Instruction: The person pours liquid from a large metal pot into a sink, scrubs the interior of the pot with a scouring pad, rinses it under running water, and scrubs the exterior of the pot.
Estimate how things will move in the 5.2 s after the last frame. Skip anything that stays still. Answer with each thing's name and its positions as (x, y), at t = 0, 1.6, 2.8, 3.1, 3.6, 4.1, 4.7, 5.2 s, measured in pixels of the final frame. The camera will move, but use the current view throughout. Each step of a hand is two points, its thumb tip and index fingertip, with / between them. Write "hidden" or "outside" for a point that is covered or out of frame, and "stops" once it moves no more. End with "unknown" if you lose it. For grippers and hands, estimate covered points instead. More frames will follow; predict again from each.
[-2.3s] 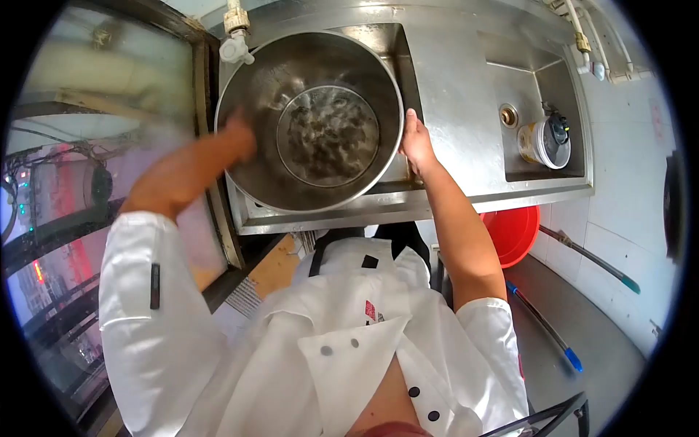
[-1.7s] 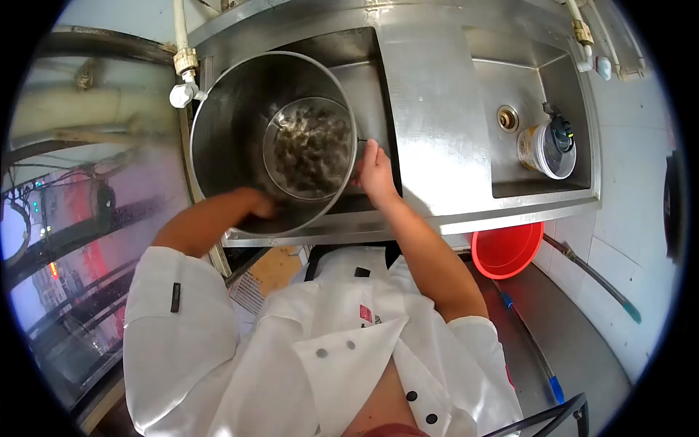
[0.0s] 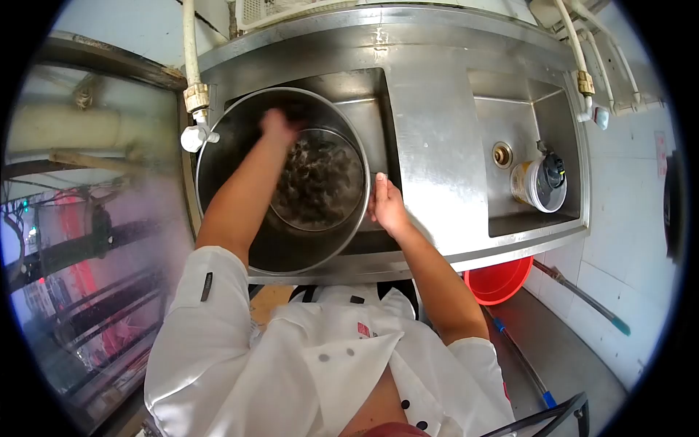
large metal pot: (283, 180) (281, 158) (281, 149) stops
left hand: (285, 119)/(291, 117) (318, 123)/(316, 123) (341, 170)/(345, 166) (343, 172)/(345, 168) (316, 145)/(315, 144) (281, 182)/(276, 179) (321, 162)/(317, 157) (344, 143)/(338, 134)
right hand: (380, 174)/(371, 193) (375, 148)/(365, 167) stops

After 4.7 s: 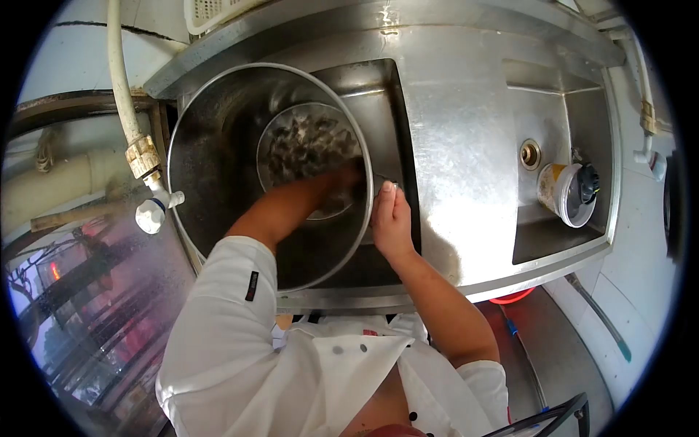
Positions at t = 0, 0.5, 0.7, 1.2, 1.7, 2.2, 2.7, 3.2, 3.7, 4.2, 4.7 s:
steel wool scouring pad: hidden hidden hidden hidden hidden hidden hidden (234, 233) (185, 251) (249, 204) hidden
white faucet knob: (150, 216) (150, 216) (150, 216) (150, 216) (150, 216) (150, 216) (150, 216) (150, 216) (150, 216) (163, 204) (133, 227)
left hand: (324, 169)/(319, 161) (350, 146)/(342, 134) (350, 196)/(358, 173) (345, 170)/(344, 153) (317, 163)/(321, 148) (308, 147)/(306, 136) (358, 206)/(361, 194) (208, 230)/(217, 204) (154, 239)/(164, 228) (222, 200)/(224, 186) (237, 172)/(236, 159)
right hand: (386, 185)/(378, 204) (387, 186)/(380, 207) (387, 184)/(380, 205) (388, 185)/(381, 206) (387, 185)/(380, 202) (385, 186)/(379, 199) (389, 186)/(380, 194) (380, 185)/(412, 169) (218, 321)/(223, 299) (159, 232)/(172, 206) (142, 260)/(124, 232)

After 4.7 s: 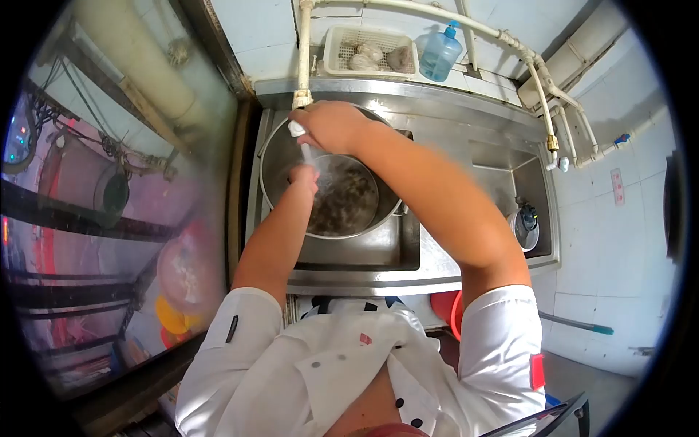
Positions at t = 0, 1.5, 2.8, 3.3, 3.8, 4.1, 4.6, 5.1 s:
steel wool scouring pad: hidden (309, 176) (328, 166) (455, 157) (468, 196) (459, 187) stops
left hand: (309, 166)/(308, 159) (296, 161)/(300, 159) (307, 150)/(313, 151) (278, 131)/(290, 123) (278, 129)/(288, 126) (283, 126)/(291, 125) (280, 127)/(292, 121) (285, 124)/(297, 123)
right hand: (306, 140)/(302, 122) (304, 171)/(299, 169) (338, 164)/(340, 165) (459, 157)/(461, 146) (458, 184)/(468, 177) (387, 201)/(415, 192) (399, 181)/(409, 179) (395, 212)/(401, 200)

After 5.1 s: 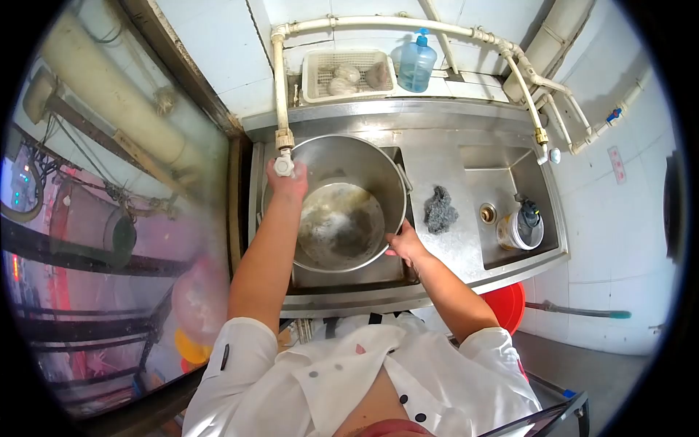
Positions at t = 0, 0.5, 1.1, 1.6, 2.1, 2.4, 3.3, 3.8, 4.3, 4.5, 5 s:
right hand: (385, 232)/(392, 218) (384, 176)/(386, 159) (394, 230)/(395, 217) (383, 176)/(408, 159) (390, 223)/(395, 209) (383, 179)/(386, 158) (390, 186)/(388, 179) (384, 214)/(390, 202) (392, 195)/(384, 180) (379, 169)/(380, 153) (397, 211)/(399, 203)

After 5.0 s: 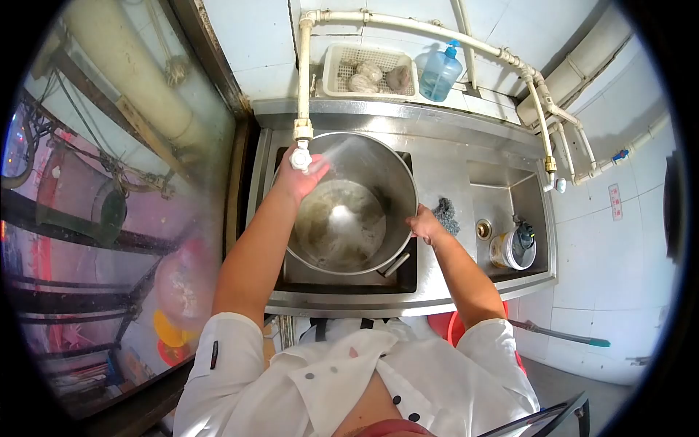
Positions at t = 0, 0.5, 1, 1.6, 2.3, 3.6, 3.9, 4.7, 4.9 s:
large metal pot: (346, 203) (339, 202) (333, 201) (333, 201) (335, 202) (336, 217) stops
left hand: (296, 144)/(306, 144) (295, 147)/(307, 147) (299, 150)/(307, 150) (296, 151)/(306, 151) (297, 147)/(308, 149) (290, 147)/(306, 158) (273, 171)/(269, 175) (291, 164)/(306, 169) (323, 174)/(318, 171)
right hand: (405, 219)/(406, 210) (396, 179)/(392, 173) (328, 162)/(331, 161) (335, 184)/(338, 177) (378, 244)/(384, 232) (394, 233)/(396, 228) stops

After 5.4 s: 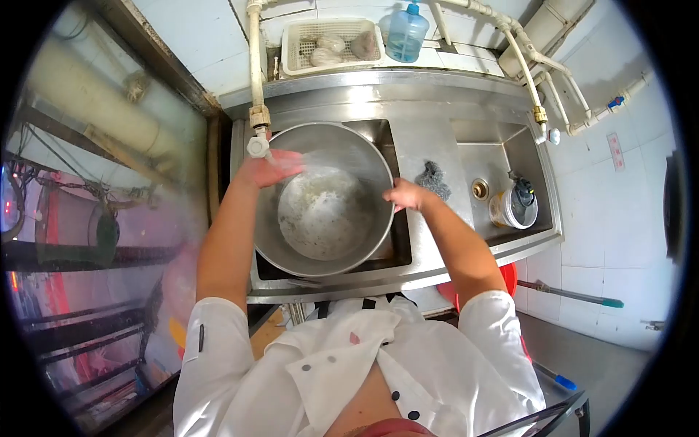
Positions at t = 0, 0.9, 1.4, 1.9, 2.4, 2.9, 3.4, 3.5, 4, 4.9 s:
large metal pot: (320, 199) (327, 186) (321, 196) stops
steel wool scouring pad: (431, 181) (431, 181) (428, 177) (425, 173) (415, 149) (298, 137) (334, 120) (310, 121) (332, 122) (303, 197)
left hand: (277, 136)/(298, 146) (296, 163)/(300, 152) (282, 150)/(287, 147) (271, 148)/(279, 149) (257, 145)/(271, 148) (253, 146)/(264, 145) (257, 150)/(277, 147) (257, 149)/(278, 147) (262, 155)/(277, 153) (287, 178)/(285, 179)
right hand: (384, 195)/(382, 191) (390, 208)/(388, 196) (379, 169)/(372, 164) (406, 173)/(415, 165) (417, 161)/(413, 149) (306, 162)/(306, 158) (333, 147)/(335, 142) (319, 144)/(319, 139) (332, 145)/(331, 139) (364, 145)/(376, 122)

